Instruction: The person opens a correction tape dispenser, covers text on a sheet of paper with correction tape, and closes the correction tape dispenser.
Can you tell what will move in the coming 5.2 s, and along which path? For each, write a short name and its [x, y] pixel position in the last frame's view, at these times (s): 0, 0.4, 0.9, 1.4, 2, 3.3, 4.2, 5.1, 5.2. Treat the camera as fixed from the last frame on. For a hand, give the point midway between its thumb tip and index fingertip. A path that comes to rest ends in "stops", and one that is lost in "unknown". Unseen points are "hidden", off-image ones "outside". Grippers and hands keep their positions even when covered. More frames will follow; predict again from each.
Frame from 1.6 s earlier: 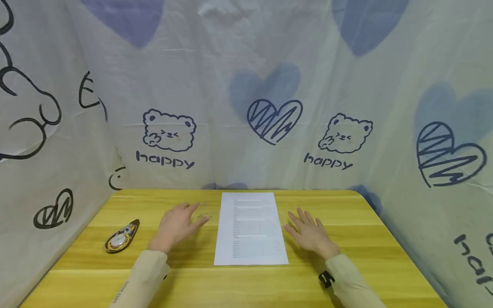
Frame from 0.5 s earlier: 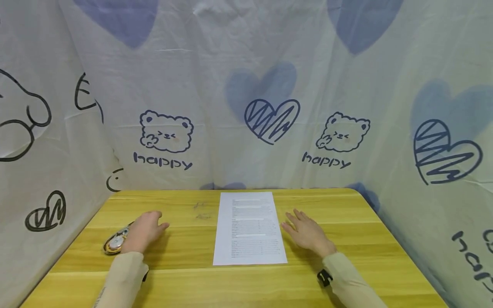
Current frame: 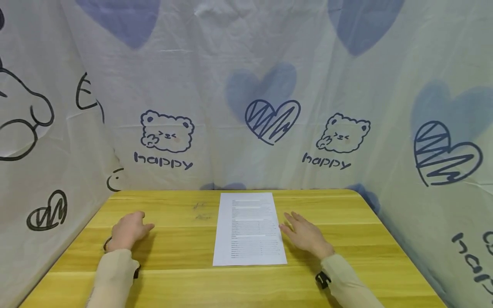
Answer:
black and yellow correction tape dispenser: [107, 246] hidden hidden hidden [139, 230] [197, 226] [230, 222] [249, 215] [249, 215]
small black dispenser cap: [134, 224] [134, 224] [132, 225] [131, 225] [146, 217] [197, 203] [218, 203] [231, 209] [231, 209]
left hand: [152, 217] [144, 227] [137, 227] [137, 226] [153, 215] [202, 199] [227, 202] [238, 206] [238, 206]

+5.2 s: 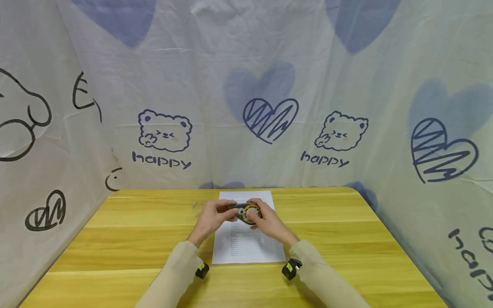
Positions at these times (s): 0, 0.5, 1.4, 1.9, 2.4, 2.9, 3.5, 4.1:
black and yellow correction tape dispenser: [248, 213] [250, 218] [250, 212] [256, 210] [259, 208] [262, 207] [259, 209] [259, 210]
small black dispenser cap: [230, 208] [230, 215] [228, 208] [218, 206] [199, 209] hidden hidden hidden
left hand: [237, 205] [236, 212] [234, 205] [224, 204] [207, 206] [189, 214] [183, 222] [180, 221]
right hand: [244, 205] [244, 209] [245, 204] [252, 203] [254, 203] [255, 204] [253, 206] [251, 204]

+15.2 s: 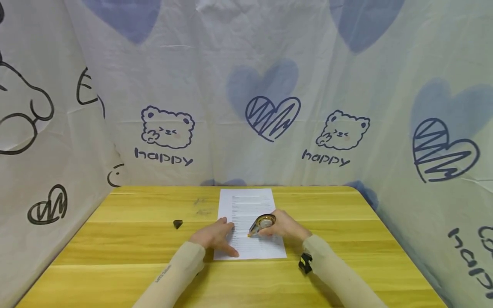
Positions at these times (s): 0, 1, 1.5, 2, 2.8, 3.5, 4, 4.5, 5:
right hand: [258, 228] [260, 227] [258, 227] [260, 227] [263, 227] [266, 228] stops

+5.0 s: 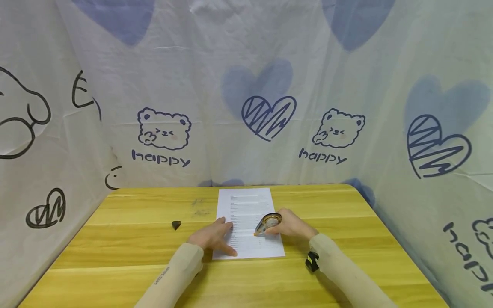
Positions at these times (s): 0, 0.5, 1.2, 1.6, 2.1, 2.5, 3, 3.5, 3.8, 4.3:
black and yellow correction tape dispenser: [269, 222] [270, 223] [271, 224] [272, 223] [274, 223] [274, 223] [275, 223] [277, 222] stops

